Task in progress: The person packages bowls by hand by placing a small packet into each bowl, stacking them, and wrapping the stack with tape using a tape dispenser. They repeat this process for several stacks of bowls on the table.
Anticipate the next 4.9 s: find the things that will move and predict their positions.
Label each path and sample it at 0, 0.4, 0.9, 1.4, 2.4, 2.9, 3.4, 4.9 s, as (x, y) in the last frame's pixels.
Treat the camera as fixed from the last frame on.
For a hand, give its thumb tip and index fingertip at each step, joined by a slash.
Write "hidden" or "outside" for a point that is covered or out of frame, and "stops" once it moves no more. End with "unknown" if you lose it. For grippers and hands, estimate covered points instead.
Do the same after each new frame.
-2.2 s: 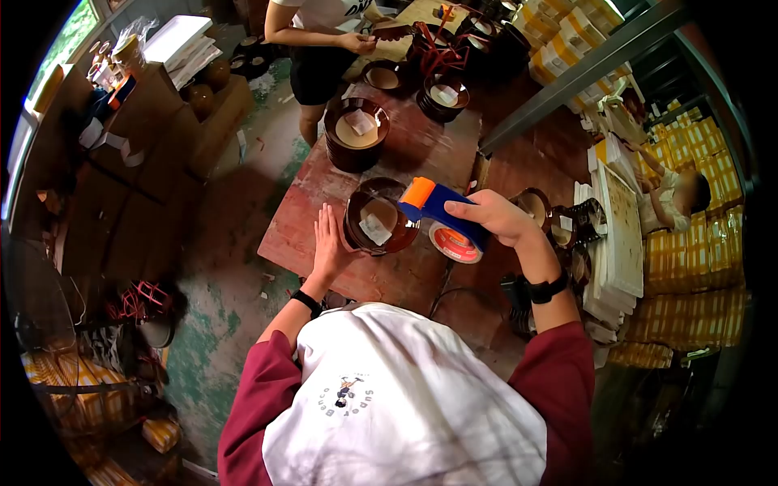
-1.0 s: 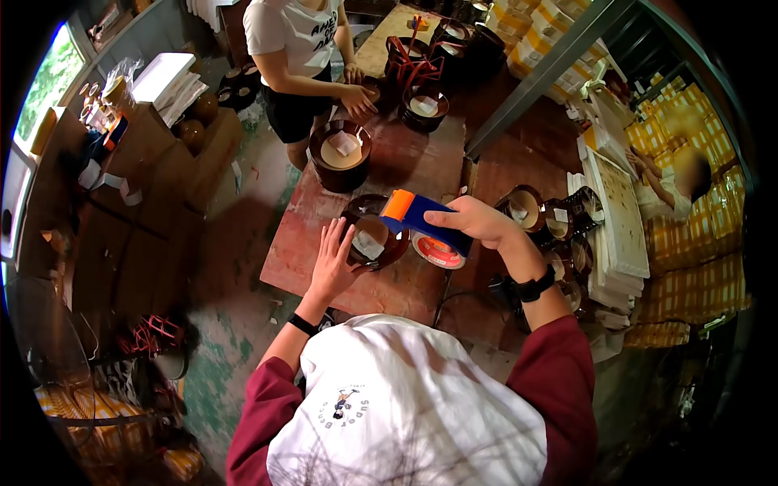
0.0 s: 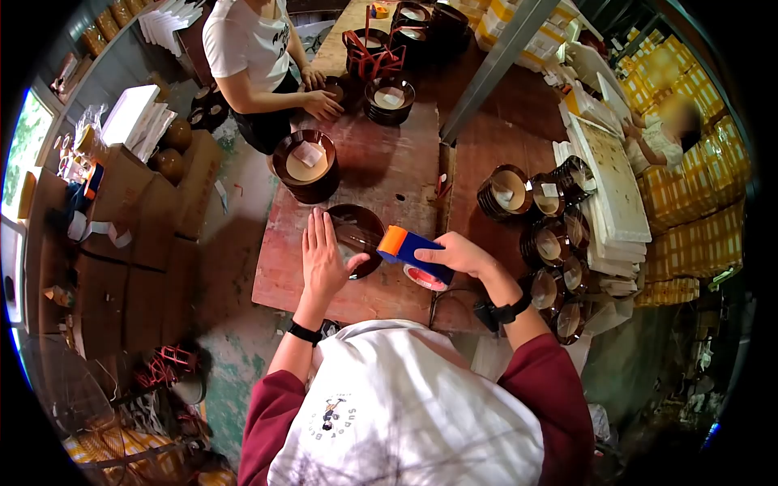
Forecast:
blue and orange tape dispenser: (417, 255) (428, 265) (426, 275) (424, 274) (437, 252) (435, 287) (429, 292) (436, 310)
stack of brown glazed bowls: (351, 241) (350, 240) (354, 240) (352, 239) (407, 209) (412, 210) (393, 219) (395, 247)
left hand: (368, 253)/(325, 212) (355, 243)/(321, 213) (375, 271)/(363, 229) (359, 278)/(349, 232) (443, 197)/(419, 181) (433, 176)/(402, 177) (391, 175)/(357, 188) (428, 228)/(418, 214)
right hand: (417, 254)/(423, 265) (431, 269)/(433, 276) (430, 281)/(430, 284) (431, 281)/(427, 285) (452, 245)/(440, 250) (448, 281)/(438, 284) (443, 288)/(431, 291) (451, 293)/(444, 302)

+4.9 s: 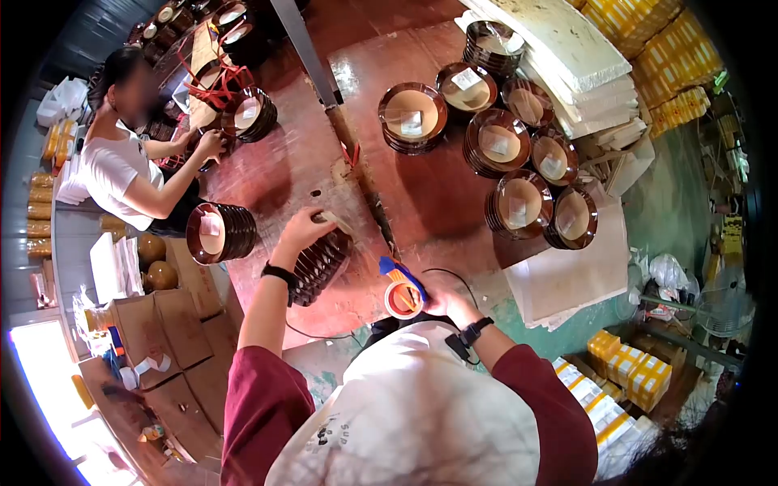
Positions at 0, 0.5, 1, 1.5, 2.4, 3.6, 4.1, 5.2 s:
blue and orange tape dispenser: (402, 289) (396, 290) (385, 273) (387, 311) (391, 302) (412, 312) (420, 288) (427, 234)
stack of brown glazed bowls: (316, 261) (320, 266) (311, 262) (316, 257) (327, 254) (318, 246) (323, 243) (313, 244)
left hand: (334, 224)/(323, 211) (352, 253)/(352, 228) (332, 236)/(327, 210) (300, 218)/(290, 211) (329, 207)/(316, 203) (362, 250)/(351, 227) (356, 269)/(356, 241) (322, 279)/(297, 257)
right hand: (410, 262)/(407, 275) (407, 273)/(403, 287) (398, 258)/(389, 268) (394, 290)/(385, 306) (401, 282)/(391, 298) (407, 304)/(413, 310) (419, 286)/(414, 283) (364, 243)/(368, 231)

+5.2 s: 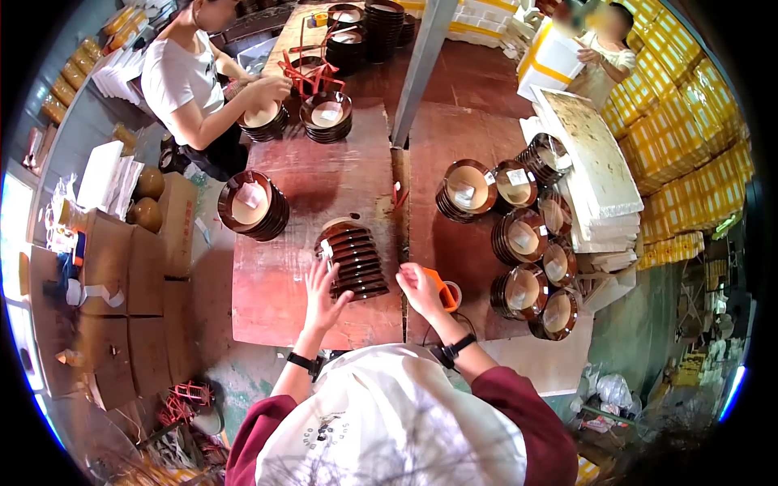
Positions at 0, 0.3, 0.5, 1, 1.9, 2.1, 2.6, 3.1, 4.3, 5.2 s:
stack of brown glazed bowls: (353, 259) (358, 259) (361, 257) (373, 242) (487, 132) (492, 133) (500, 133) stops
stack of brown glazed bowls: (253, 205) (253, 205) (253, 205) (253, 205) (253, 205) (253, 205) (253, 205) (253, 205) (249, 204) (323, 265)
left hand: (351, 292)/(336, 264) (337, 260)/(319, 238) (337, 254)/(324, 236) (355, 201)/(366, 202) (482, 108)/(493, 127) (489, 108)/(497, 128) (492, 111)/(498, 128) (482, 110)/(482, 126) (217, 199)/(234, 192) (291, 249)/(309, 244)
right hand: (398, 276)/(403, 268) (376, 250)/(381, 229) (380, 248)/(384, 229) (397, 208)/(398, 206) (500, 115)/(505, 124) (508, 128)/(510, 128) (529, 122)/(529, 123) (539, 116)/(542, 122) (280, 188)/(278, 191) (357, 256)/(345, 249)

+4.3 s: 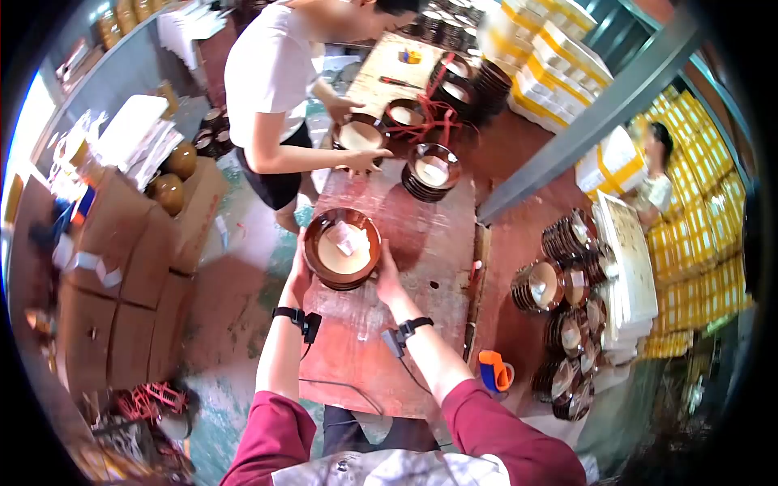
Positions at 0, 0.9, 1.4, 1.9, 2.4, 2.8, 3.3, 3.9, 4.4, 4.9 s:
blue and orange tape dispenser: (495, 371) (495, 371) (498, 370) (490, 364) (489, 362) (477, 405) (458, 423) (484, 437) (520, 366) (467, 318)
stack of brown glazed bowls: (342, 249) (412, 338) stops
left hand: (300, 229)/(317, 225) (376, 311)/(392, 308) (361, 348)/(366, 341) (343, 395)/(349, 391) (362, 407)/(365, 403) (415, 445)/(420, 433) (447, 474)/(449, 470) (386, 412)/(397, 416) (315, 290)/(317, 298) (360, 314)/(356, 315)
right hand: (382, 241)/(368, 240) (449, 335)/(436, 325) (496, 369)/(505, 366) (493, 380)/(512, 374) (490, 382)/(498, 381) (509, 442)/(512, 438) (484, 468)/(494, 458) (509, 476)/(511, 456) (547, 399)/(536, 402) (447, 337)/(463, 347)

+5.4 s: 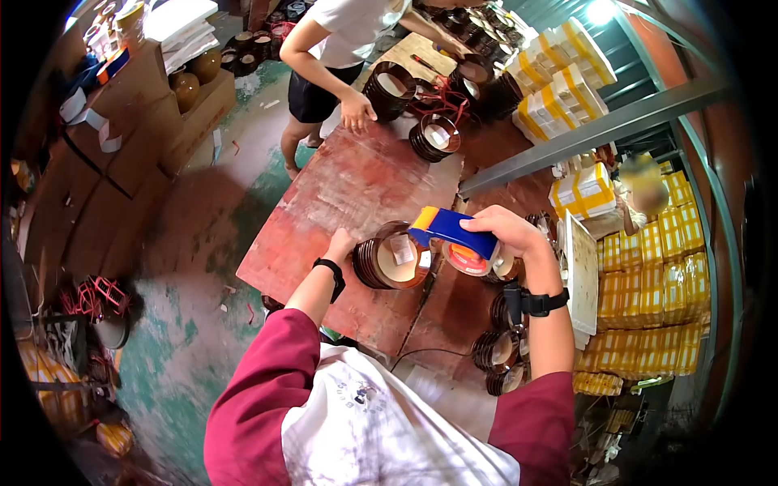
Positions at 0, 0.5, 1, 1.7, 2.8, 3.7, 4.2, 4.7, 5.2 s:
blue and orange tape dispenser: (455, 238) (459, 239) (462, 248) (456, 280) (491, 314) (437, 295) (487, 321) (467, 311) (429, 290)
stack of brown glazed bowls: (390, 256) (390, 256) (392, 256) (425, 265) (439, 263) (440, 264) (438, 263) stops
left hand: (361, 239)/(353, 240) (363, 237)/(350, 237) (357, 225)/(370, 232) (403, 291)/(434, 242) (407, 289)/(438, 245) stops
right hand: (464, 223)/(466, 240) (462, 225)/(463, 242) (470, 235)/(465, 248) (466, 279)/(456, 284) (493, 318)/(494, 319) (437, 298)/(440, 293) (492, 327)/(488, 325) (467, 313)/(470, 317) (426, 288)/(434, 288)

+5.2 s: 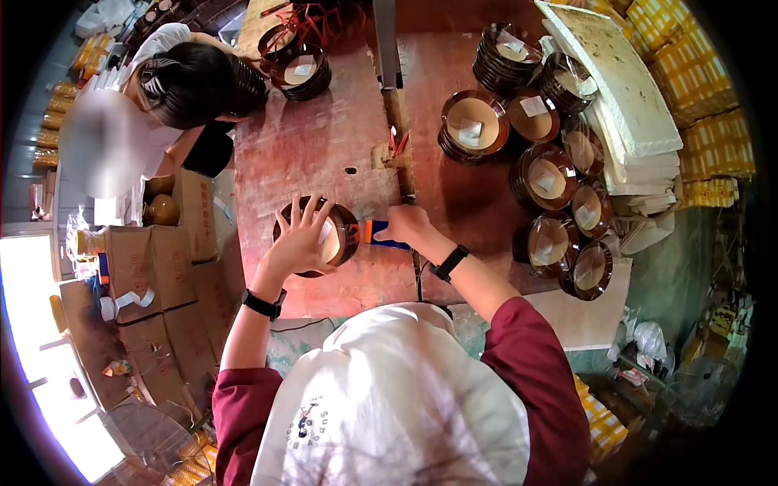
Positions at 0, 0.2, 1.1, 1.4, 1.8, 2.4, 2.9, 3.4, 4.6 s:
blue and orange tape dispenser: (388, 234) (379, 232) (389, 230) (382, 232) (396, 229) (468, 266) (498, 281) (422, 309) (316, 300)
stack of brown glazed bowls: (316, 236) (316, 235) (325, 237) (327, 236) (328, 234) (305, 232) (355, 238) (308, 240) (271, 284)
left hand: (329, 271)/(330, 202) (330, 271)/(331, 201) (332, 270)/(335, 202) (333, 269)/(336, 200) (332, 271)/(334, 201) (357, 251)/(357, 237) (430, 278)/(427, 271) (293, 212)/(296, 201) (260, 296)/(290, 298)
right hand: (377, 238)/(397, 225) (373, 237)/(392, 223) (384, 234)/(398, 219) (379, 237)/(392, 222) (389, 233)/(402, 221) (474, 272)/(467, 276) (516, 298)/(494, 284) (443, 325)/(430, 306) (323, 312)/(337, 299)

